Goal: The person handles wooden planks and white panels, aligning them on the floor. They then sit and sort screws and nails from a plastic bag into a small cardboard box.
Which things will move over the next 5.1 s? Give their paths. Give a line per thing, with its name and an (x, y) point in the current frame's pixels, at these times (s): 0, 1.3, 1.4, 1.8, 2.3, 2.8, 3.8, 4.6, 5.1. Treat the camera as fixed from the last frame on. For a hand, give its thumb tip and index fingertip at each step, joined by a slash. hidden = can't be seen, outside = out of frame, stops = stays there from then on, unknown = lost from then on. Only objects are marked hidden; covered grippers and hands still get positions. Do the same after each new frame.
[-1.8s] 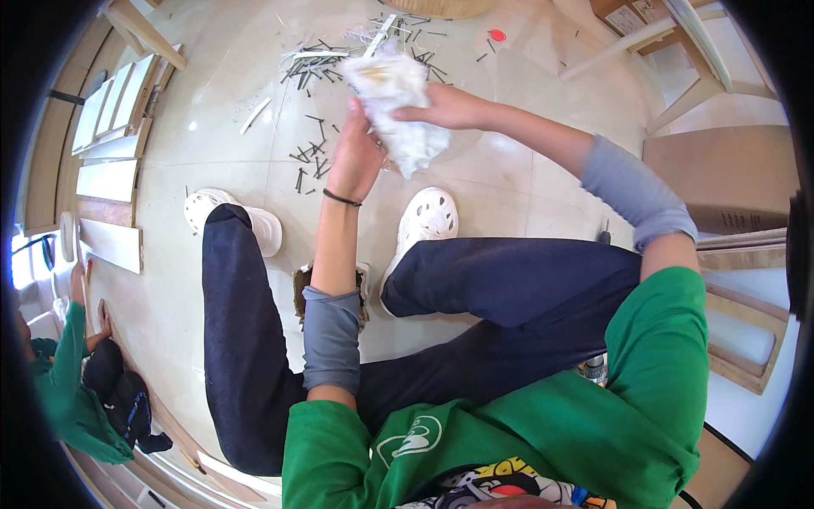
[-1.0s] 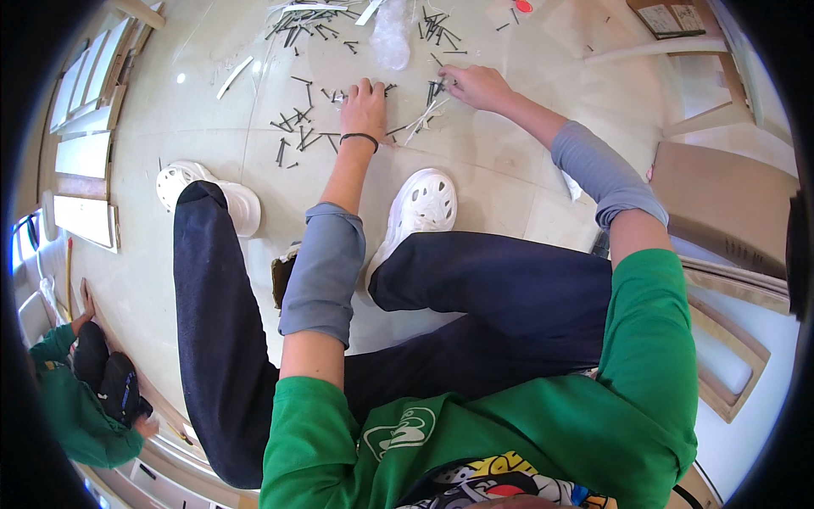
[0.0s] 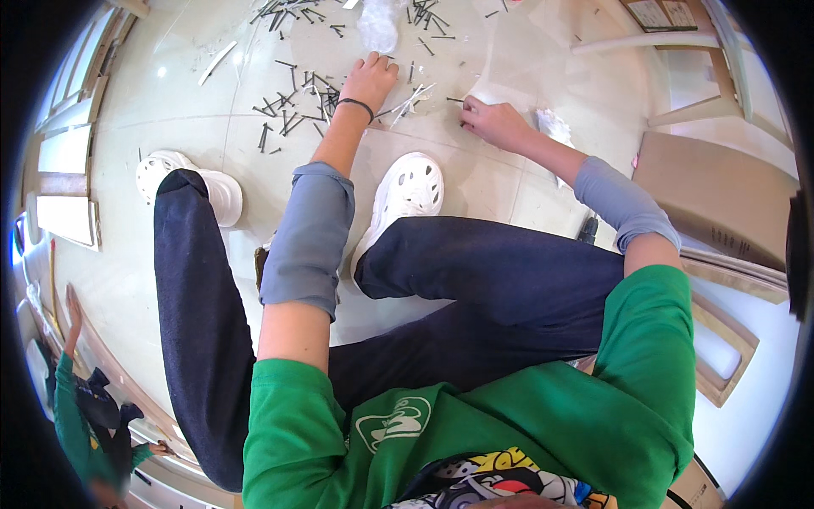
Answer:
bunch of black screws: hidden hidden hidden (441, 59) (434, 58) (426, 57) (384, 97) (375, 90) (371, 86)
left hand: (381, 78)/(390, 68) (409, 117)/(403, 115) (409, 117)/(400, 116) (386, 129)/(384, 128) (358, 101)/(367, 105) (377, 111)/(372, 104) (301, 278)/(299, 263) (303, 113)/(301, 93) (316, 126)/(312, 112)
right hand: (470, 127)/(468, 118) (421, 81)/(423, 77) (417, 86)/(420, 80) (430, 44)/(426, 60) (393, 71)/(409, 69) (412, 46)/(418, 59) (366, 108)/(377, 109) (336, 109)/(319, 97) (384, 87)/(374, 79)

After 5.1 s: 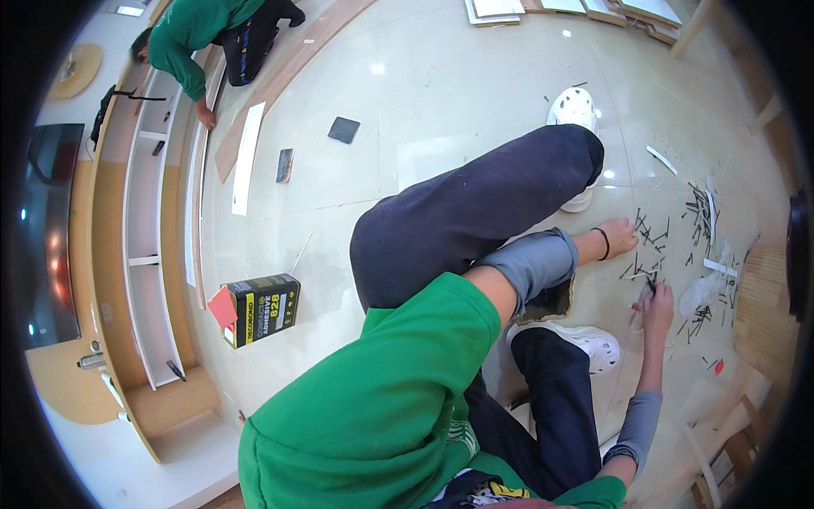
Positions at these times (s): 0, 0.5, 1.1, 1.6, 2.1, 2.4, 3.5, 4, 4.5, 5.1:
bunch of black screws: (651, 285) (673, 323) (664, 281) (653, 250) hidden hidden hidden hidden hidden hidden
bunch of black screws: hidden hidden hidden hidden hidden hidden (676, 273) (633, 267) (679, 284) (653, 301)
left hand: (616, 246)/(626, 240) (646, 224)/(641, 242) (663, 255)/(673, 264) (658, 245)/(649, 258) (535, 300)/(532, 286) (615, 274)/(619, 265) (601, 238)/(605, 224) (583, 263)/(589, 253) (584, 245)/(592, 237) (584, 231)/(586, 225)
right hand: (652, 295)/(657, 286) (682, 318)/(676, 331) (680, 274)/(676, 264) (678, 282)/(682, 275) (645, 278)/(646, 271) (651, 277)/(654, 273) (684, 268)/(672, 265) (632, 264)/(636, 265) (689, 279)/(684, 278) (648, 302)/(652, 307)

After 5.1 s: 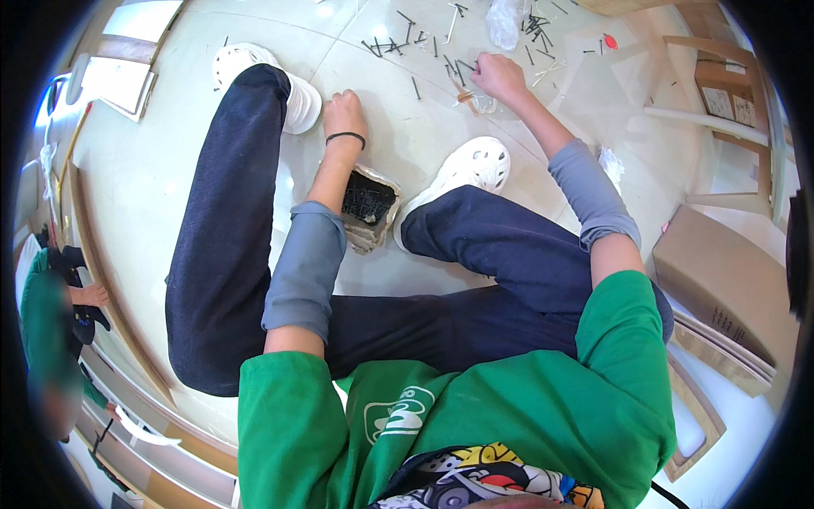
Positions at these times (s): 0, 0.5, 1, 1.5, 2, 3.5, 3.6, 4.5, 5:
bunch of black screws: (474, 69) (500, 46) (464, 78) (481, 85) (361, 200) hidden hidden hidden hidden
left hand: (352, 110)/(347, 105) (349, 59)/(359, 66) (423, 90)/(406, 87) (434, 81)/(427, 77) (399, 87)/(392, 78) (381, 56)/(380, 46) (381, 30)/(380, 29) (381, 40)/(375, 37) (373, 57)/(373, 50)
right hand: (471, 75)/(481, 73) (497, 28)/(499, 39) (461, 86)/(471, 84) (476, 79)/(476, 91) (378, 208)/(382, 199) (437, 50)/(443, 49) (436, 55)/(445, 54) (444, 41)/(450, 39) (464, 52)/(465, 50)

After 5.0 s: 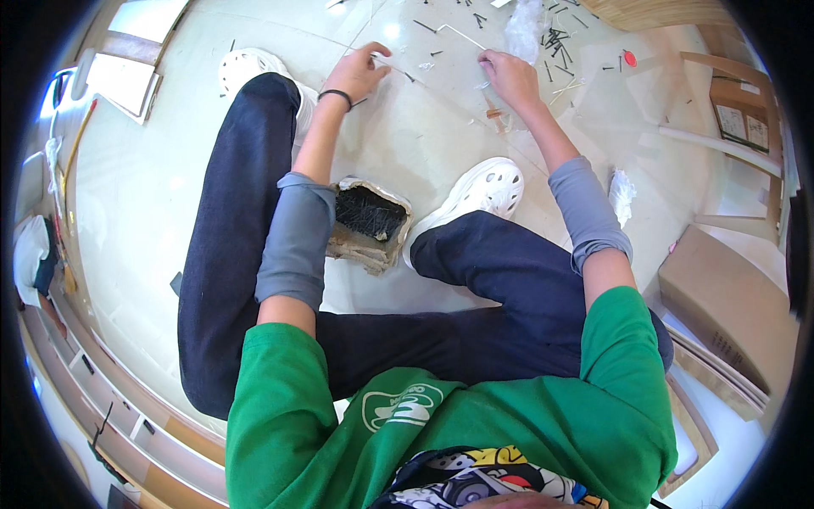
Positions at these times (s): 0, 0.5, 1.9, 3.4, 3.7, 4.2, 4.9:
small cardboard box of screws: (369, 224) (369, 224) (369, 224) (364, 149) (371, 148) stops
left hand: (388, 65)/(388, 57) (403, 74)/(402, 71) (362, 115)/(362, 103) (134, 51)/(135, 49) (183, 55)/(183, 51) (223, 108)/(223, 90) (204, 135)/(200, 125)
right hand: (482, 63)/(482, 60) (434, 54)/(437, 50) (383, 84)/(374, 78) (411, 105)/(397, 94) (373, 19)/(368, 1) (231, 56)/(214, 63) (293, 69)/(290, 62)

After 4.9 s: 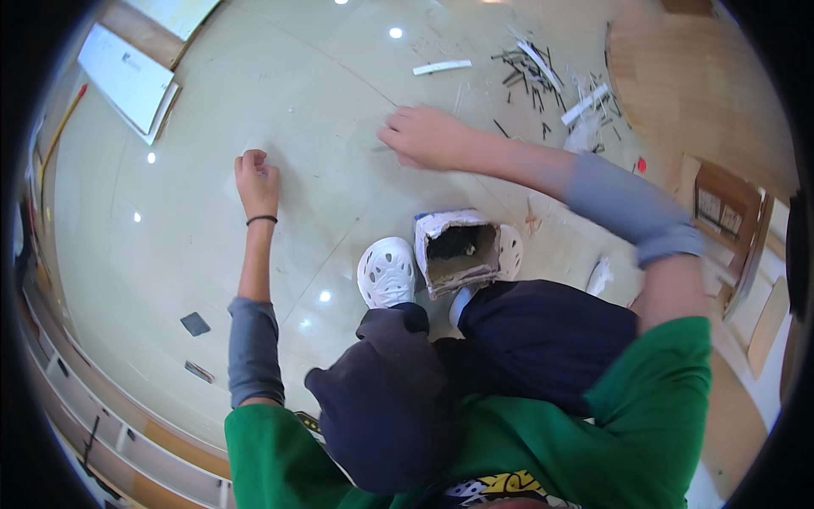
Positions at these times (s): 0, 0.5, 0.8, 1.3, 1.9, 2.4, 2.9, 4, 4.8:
clear plastic bag: (585, 131) (585, 131) (565, 154) (596, 209) (555, 239) stops
straight white edging strip: (585, 104) (585, 104) (598, 107) (619, 190) (585, 213) stops
narrow white edging strip: (541, 66) (541, 66) (551, 72) (589, 86) (489, 194) stops
curved white edging strip: (441, 66) (441, 66) (441, 66) (441, 66) (441, 66) (448, 59) (286, 48) stops
bunch of black screws: hidden hidden hidden hidden hidden (544, 131) (543, 113) (578, 160) (571, 157)
left hand: (267, 168)/(265, 157) (466, 261)/(474, 251) (532, 72)/(544, 64) (548, 72)/(559, 69) (449, 141)/(452, 128) (452, 62)/(446, 50) (428, 76)/(431, 68) (482, 65)/(494, 51) (521, 86)/(503, 71)
right hand: (399, 147)/(398, 140) (520, 194)/(522, 170) (569, 125)/(573, 111) (578, 206)/(590, 201) (569, 122)/(576, 113) (552, 110)/(557, 106) (537, 113)/(543, 106) (580, 151)/(575, 146) (565, 157)/(571, 157)

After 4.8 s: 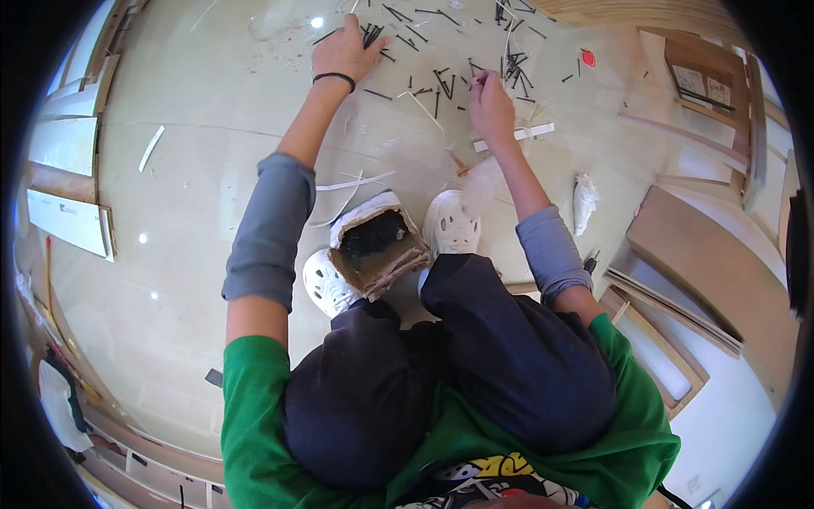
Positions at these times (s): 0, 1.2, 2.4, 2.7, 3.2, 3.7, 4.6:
bunch of black screws: (481, 79) (379, 246) hidden hidden hidden hidden hidden
bunch of black screws: (369, 37) (371, 255) hidden hidden hidden hidden hidden
left hand: (379, 37)/(352, 33) (383, 262)/(371, 246) (414, 73)/(416, 68) (414, 84)/(416, 76) (405, 239)/(411, 227) (365, 133)/(366, 119) (362, 51)/(363, 45)
right hand: (472, 83)/(481, 79) (383, 256)/(371, 229) (437, 95)/(445, 89) (435, 89)/(442, 81) (441, 101)/(441, 87) (429, 93)/(431, 86) (459, 89)/(470, 74)

